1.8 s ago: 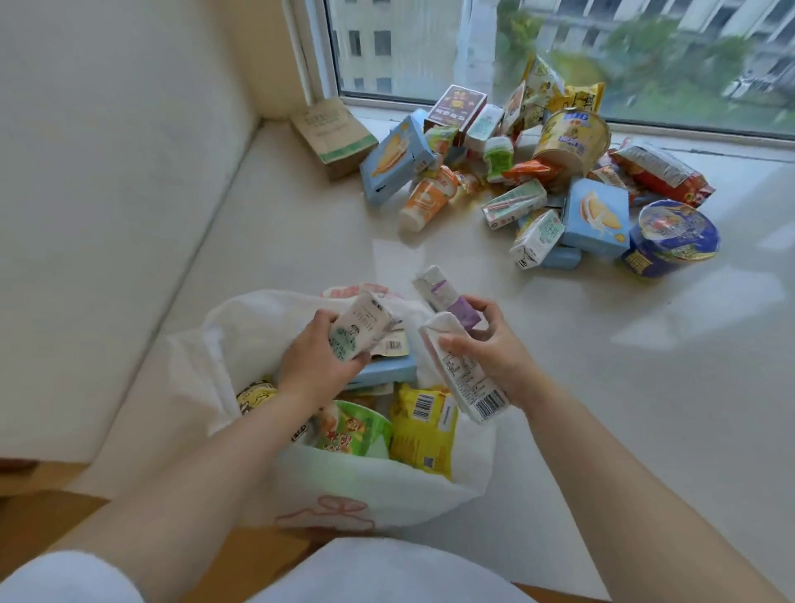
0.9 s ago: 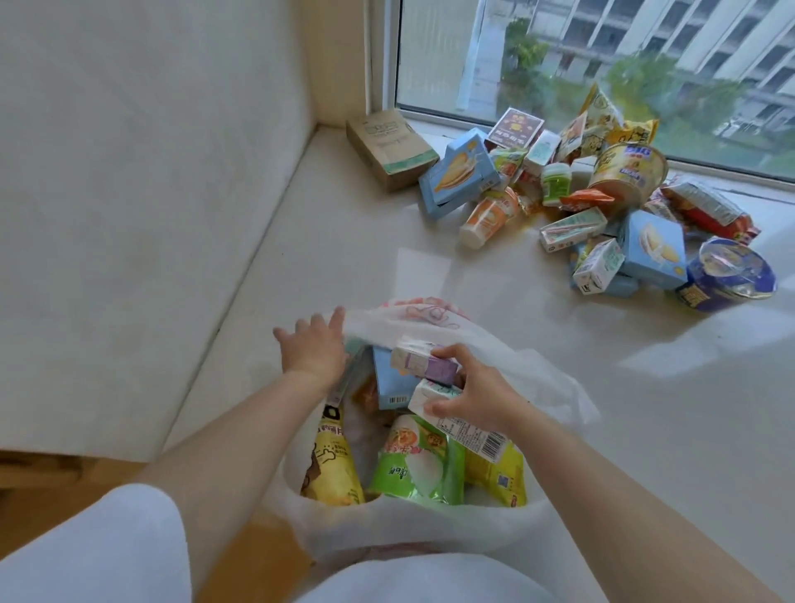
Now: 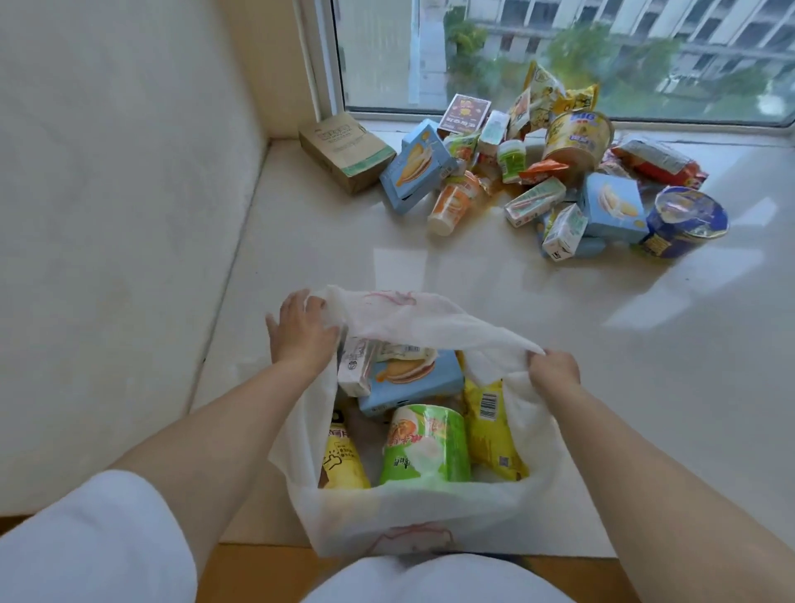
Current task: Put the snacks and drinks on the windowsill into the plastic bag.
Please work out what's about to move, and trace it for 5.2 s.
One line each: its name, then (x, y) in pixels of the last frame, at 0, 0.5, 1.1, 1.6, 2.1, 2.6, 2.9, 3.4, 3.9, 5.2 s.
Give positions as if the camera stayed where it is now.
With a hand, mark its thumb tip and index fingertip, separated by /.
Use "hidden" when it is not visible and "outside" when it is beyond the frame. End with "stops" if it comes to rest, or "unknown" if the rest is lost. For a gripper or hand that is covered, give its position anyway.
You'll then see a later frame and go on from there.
white plastic bag: (416, 423) (443, 410) (449, 424) stops
green and orange snack packets: (460, 148) (460, 148) (460, 148) (455, 134) (488, 171) (463, 184) (478, 197) (475, 189) (467, 199) (526, 235)
orange and pink snack packets: (543, 170) (543, 170) (543, 170) (528, 173) (557, 184) (553, 187) (552, 188) (554, 187) (555, 189) (587, 254)
white milk carton with orange sachet: hidden hidden hidden hidden hidden (448, 176) (425, 170) stops
left hand: (334, 323)/(318, 298) (413, 298)/(414, 307) (469, 202)/(458, 198) (468, 164)/(466, 122) (491, 176)/(485, 157) (462, 189)/(460, 155) (469, 199)/(481, 179) (473, 194)/(463, 158) (473, 186)/(456, 160) (554, 229)/(547, 212)
right hand: (536, 356)/(534, 364) (617, 281)/(607, 295) (565, 220)/(576, 212) (524, 178)/(532, 162) (506, 201)/(520, 186) (510, 194)/(515, 184) (514, 197)/(515, 188) (515, 200)/(516, 193) (515, 201)/(514, 194) (593, 237)/(595, 220)

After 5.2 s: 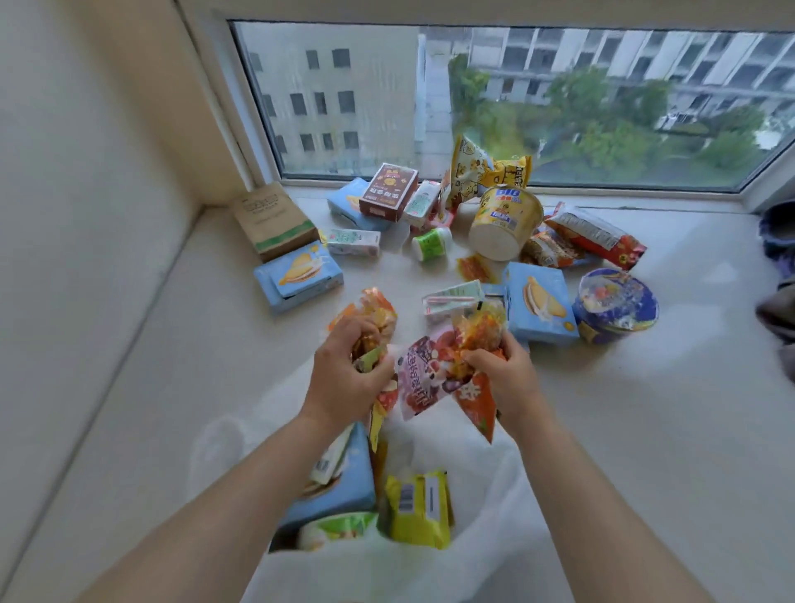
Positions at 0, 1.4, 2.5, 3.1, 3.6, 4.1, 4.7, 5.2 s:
white plastic bag: (385, 504) (345, 540) (338, 538) stops
green and orange snack packets: (371, 354) (283, 514) (283, 514) (283, 514) (283, 514) hidden hidden hidden
orange and pink snack packets: (457, 367) (397, 464) (397, 464) (397, 464) (397, 464) hidden hidden hidden
orange milk tea cup: (369, 315) (369, 315) (369, 304) (375, 311) (369, 306) (309, 458) (297, 520) (297, 520)
white milk carton with snack packet: (476, 328) (476, 328) (479, 315) (487, 321) (464, 357) (386, 450) (413, 488) (413, 488)
left hand: (394, 352)/(382, 336) (247, 444)/(249, 401) (367, 328)/(363, 293) (384, 330)/(362, 293) (392, 328)/(353, 288) (339, 488)/(307, 412) (394, 402)/(388, 376) (479, 336)/(464, 343)
right hand: (456, 352)/(461, 332) (479, 447)/(479, 456) (462, 330)/(492, 316) (467, 338)/(504, 305) (451, 358)/(464, 346) (371, 453)/(385, 434) (450, 392)/(450, 382) (552, 325)/(569, 321)

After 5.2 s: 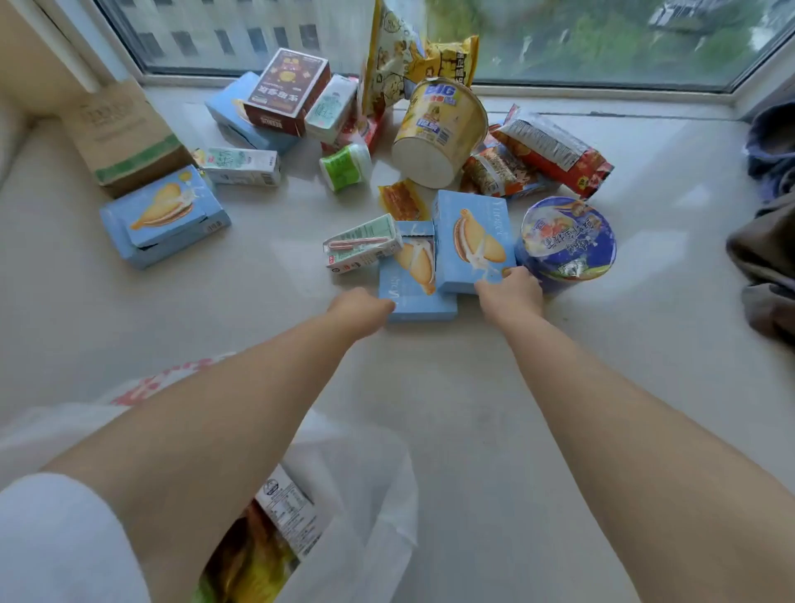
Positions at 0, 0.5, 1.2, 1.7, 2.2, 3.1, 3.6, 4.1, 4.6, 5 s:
white plastic bag: (298, 497) (298, 497) (298, 497) (298, 497) (298, 497) (298, 497) (298, 497) (298, 497) (273, 448) (250, 449)
blue Yuege biscuit box: (416, 274) (422, 278) (239, 351) outside (141, 564) (157, 482) (244, 470) (233, 479) stops
blue Yuege biscuit box: (476, 241) (472, 246) (381, 311) (339, 432) (343, 418) (347, 361) (358, 372) (301, 368) (139, 438) (141, 507)
left hand: (388, 302)/(375, 308) (412, 252)/(387, 278) (239, 358)/(207, 364) outside outside/(149, 580) (87, 445)/(73, 431) (229, 425)/(202, 396) (83, 461)/(105, 448) outside outside
right hand: (482, 283)/(507, 275) (467, 258)/(480, 284) (387, 385)/(374, 370) (366, 490)/(354, 484) (353, 477)/(370, 460) (355, 431)/(365, 416) (364, 437)/(379, 425) (310, 442)/(331, 443) (113, 506)/(156, 506) (90, 506)/(134, 505)

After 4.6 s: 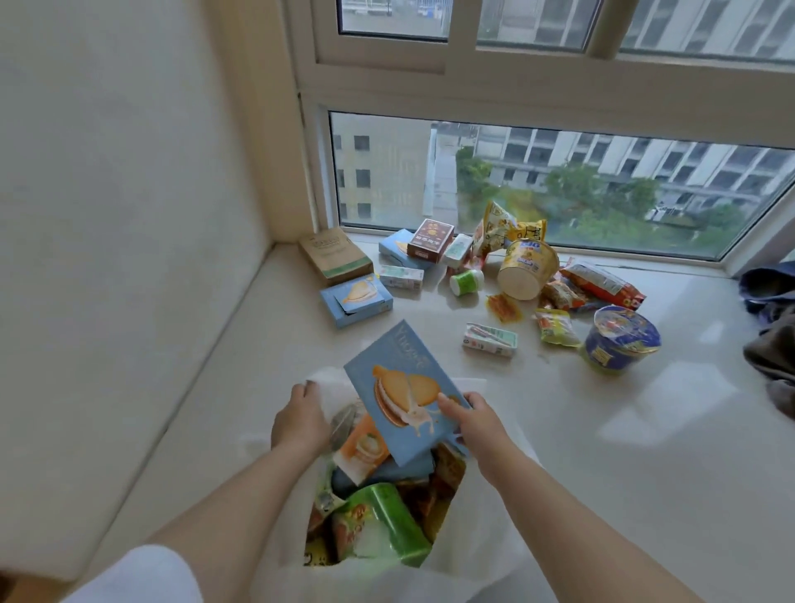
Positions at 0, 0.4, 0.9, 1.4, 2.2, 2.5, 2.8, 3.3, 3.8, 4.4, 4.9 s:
white plastic bag: (391, 491) (386, 473) (390, 478) (401, 451) (417, 482) (404, 491) (393, 495) stops
blue Yuege biscuit box: (405, 392) (389, 442) (349, 425) stops
blue Yuege biscuit box: (356, 300) (356, 300) (356, 300) (356, 300) (356, 300) (356, 300) (356, 300) (360, 301) (339, 307) (337, 310) (357, 316)
white milk carton with orange sachet: (401, 277) (401, 277) (401, 277) (401, 277) (401, 277) (401, 277) (401, 277) (401, 277) (383, 287) (379, 294) (441, 330)
left hand: (320, 414)/(313, 390) (308, 379)/(308, 328) (308, 381)/(303, 326) (308, 364)/(321, 326) (393, 386)/(405, 349) (401, 372)/(401, 357) (403, 313)/(395, 301) (378, 315)/(373, 277) (356, 322)/(354, 279) (354, 325)/(351, 283) (380, 332)/(363, 286)
right hand: (436, 394)/(446, 405) (420, 397)/(430, 407) (397, 410)/(415, 388) (527, 382)/(524, 387) (511, 424)/(508, 372) (499, 391)/(496, 401) (474, 325)/(470, 329) (410, 283)/(408, 271) (373, 293)/(375, 276) (368, 299)/(369, 282) (420, 316)/(432, 311)

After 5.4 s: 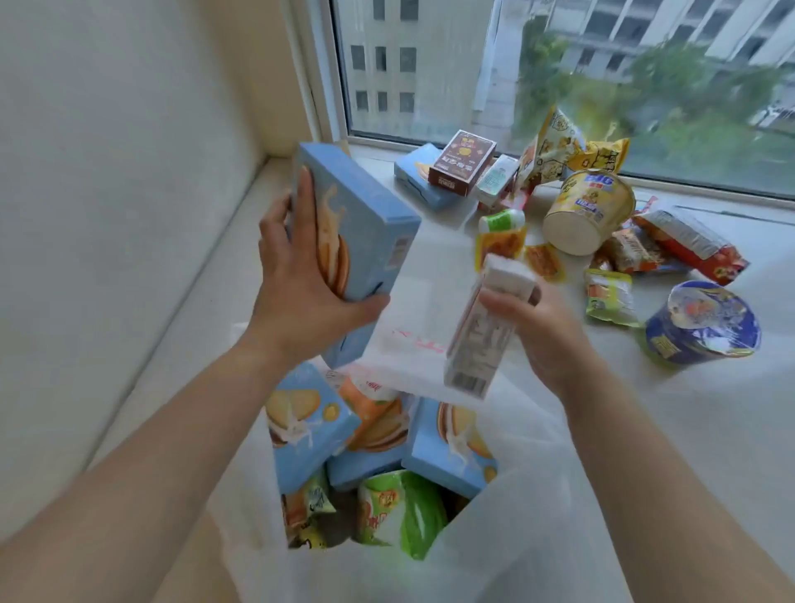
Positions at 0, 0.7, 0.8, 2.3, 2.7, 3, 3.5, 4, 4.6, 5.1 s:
white plastic bag: (385, 479) (385, 479) (385, 479) (412, 423) (395, 443) stops
blue Yuege biscuit box: (348, 249) (398, 469) (406, 440) (443, 407) stops
white milk carton with orange sachet: (488, 326) (519, 355) (513, 356) (356, 490) (354, 501) stops
green-white milk carton with straw: (524, 304) (524, 304) (524, 304) (524, 304) (524, 304) (524, 304) (524, 304) (523, 307) (554, 275) (560, 269)
yellow-green snack packet bunch: (610, 297) (610, 297) (610, 297) (610, 297) (610, 297) (610, 297) (610, 297) (604, 292) (601, 282) (604, 283)
left hand: (389, 289)/(295, 164) (415, 507)/(447, 399) (433, 472)/(444, 369) outside/(279, 582) (344, 522)/(328, 509) (430, 416)/(437, 411) (551, 306)/(548, 294) (538, 329)/(529, 295) (553, 298)/(562, 264) (558, 295)/(550, 263)
right hand: (475, 298)/(481, 273) (497, 327)/(508, 322) (489, 326)/(502, 319) (347, 531)/(330, 457) (359, 458)/(351, 440) (463, 391)/(449, 384) (605, 345)/(596, 332) (598, 282)/(635, 283) (587, 299)/(589, 251) (583, 303)/(599, 276)

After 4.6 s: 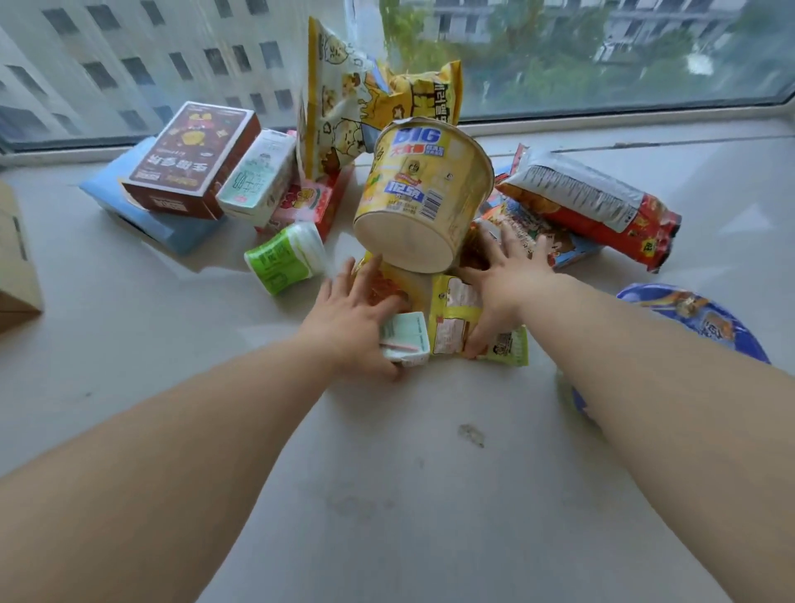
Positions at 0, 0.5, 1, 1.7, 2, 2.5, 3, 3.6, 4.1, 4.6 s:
green-white milk carton with straw: (388, 338) (387, 330) (306, 409) hidden outside outside outside stops
yellow-green snack packet bunch: (476, 320) (474, 332) (450, 440) hidden hidden outside outside stops
left hand: (408, 368)/(412, 295) (413, 361)/(393, 299) (322, 454)/(285, 397) unknown
right hand: (463, 350)/(450, 259) (456, 366)/(475, 300) (424, 466)/(468, 425) unknown

